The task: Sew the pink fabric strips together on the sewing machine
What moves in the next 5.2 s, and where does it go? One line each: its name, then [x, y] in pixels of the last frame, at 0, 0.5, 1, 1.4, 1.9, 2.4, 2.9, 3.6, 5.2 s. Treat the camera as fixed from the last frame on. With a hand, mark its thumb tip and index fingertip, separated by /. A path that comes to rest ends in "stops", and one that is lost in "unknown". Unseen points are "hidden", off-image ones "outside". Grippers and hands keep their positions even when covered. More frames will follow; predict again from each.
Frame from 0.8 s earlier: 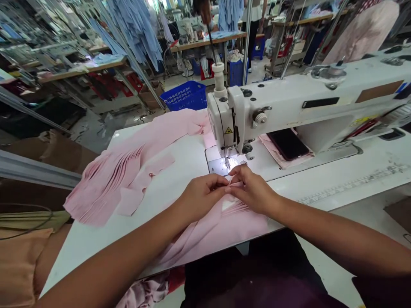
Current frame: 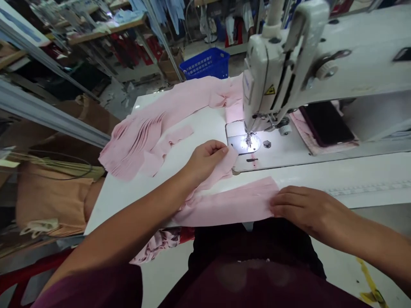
pink fabric strip: [215, 175] [228, 180] [237, 182] [242, 173] [229, 167] [240, 166] [240, 164] [229, 166] [227, 157]
left hand: [228, 148]/[226, 153] [243, 155]/[242, 159] [248, 170]/[247, 164] [238, 186]/[235, 167] [225, 157]/[224, 147] [250, 155]/[242, 159] [249, 153]/[241, 155] [245, 149]/[242, 154] [244, 139]/[239, 146]
right hand: [285, 212]/[267, 216] [265, 186]/[258, 191] [251, 172]/[250, 146] [261, 161]/[263, 144] [254, 161]/[254, 145] [258, 156]/[255, 143] [260, 157]/[262, 143] [256, 157]/[255, 143] [251, 159]/[253, 154]

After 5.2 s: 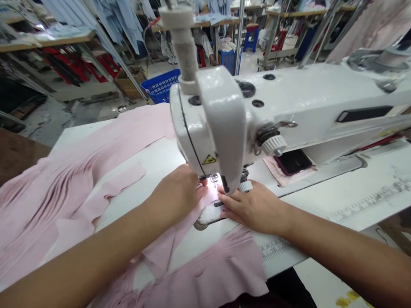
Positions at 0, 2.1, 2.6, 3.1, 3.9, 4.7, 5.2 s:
pink fabric strip: [186, 218] [167, 224] [155, 209] [98, 231] [202, 230] stops
left hand: [207, 185]/[203, 193] [202, 181]/[200, 191] [153, 171]/[158, 172] [6, 208]/[32, 210] [366, 187]/[362, 172] [360, 195]/[351, 178] [363, 196]/[357, 180]
right hand: [219, 210]/[221, 200] [225, 198]/[224, 194] [265, 200]/[250, 198] unknown

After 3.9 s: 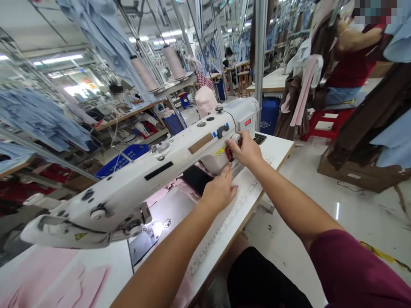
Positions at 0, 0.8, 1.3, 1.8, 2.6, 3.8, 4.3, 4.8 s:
pink fabric strip: [87, 287] [87, 287] [87, 287] outside outside outside stops
left hand: [233, 185]/[231, 176] [236, 191]/[232, 182] [235, 191]/[232, 182] outside outside/[76, 305] outside/[115, 290] outside outside

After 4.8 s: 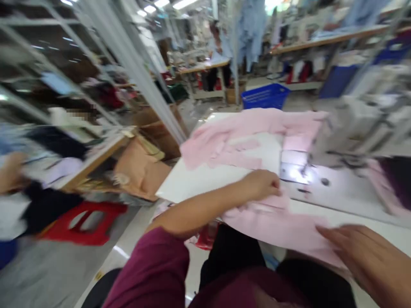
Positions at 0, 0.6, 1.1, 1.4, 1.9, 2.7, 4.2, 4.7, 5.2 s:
pink fabric strip: [273, 205] [281, 205] [281, 207] [278, 208] [280, 208] [280, 198] [264, 183] [266, 183] [261, 194]
left hand: [281, 195]/[278, 194] [305, 186]/[307, 190] [309, 197]/[303, 193] [306, 198]/[299, 190] [312, 195]/[305, 198] [304, 186]/[297, 190] [304, 173]/[291, 169] [303, 170]/[297, 166] [302, 177]/[297, 181]

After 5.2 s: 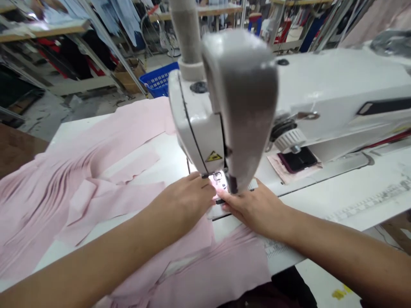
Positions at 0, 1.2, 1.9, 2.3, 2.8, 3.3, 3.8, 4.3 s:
pink fabric strip: [177, 244] [163, 245] [171, 227] [171, 222] [52, 209] [48, 210] stops
pink fabric strip: hidden hidden hidden hidden [163, 268] [180, 261] [205, 270] [203, 265]
left hand: [210, 196]/[209, 203] [202, 191]/[213, 191] [202, 178]/[206, 184] [180, 187]/[183, 192] [26, 217]/[45, 211] [191, 225]/[189, 233] [211, 235]/[212, 240] [211, 228]/[212, 231]
right hand: [223, 204]/[218, 194] [240, 193]/[219, 191] [233, 190]/[225, 192] [229, 201]/[225, 201] [249, 272]/[237, 261] outside/[253, 301] [268, 301]/[255, 289] [261, 298]/[264, 303]

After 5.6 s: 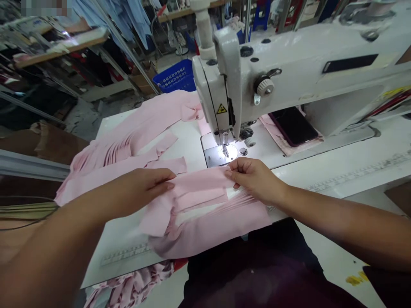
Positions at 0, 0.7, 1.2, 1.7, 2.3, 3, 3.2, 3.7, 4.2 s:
pink fabric strip: [196, 182] [209, 177] [209, 176] [208, 179] [202, 172] [205, 180] [203, 187] [203, 185] [194, 175]
right hand: [224, 172]/[228, 175] [224, 167]/[229, 171] [229, 169]/[229, 159] [233, 166]/[229, 167] [230, 169]/[229, 165] [232, 167]/[228, 163] [235, 168]/[230, 166] [235, 169]/[230, 168] [233, 164]/[227, 159]

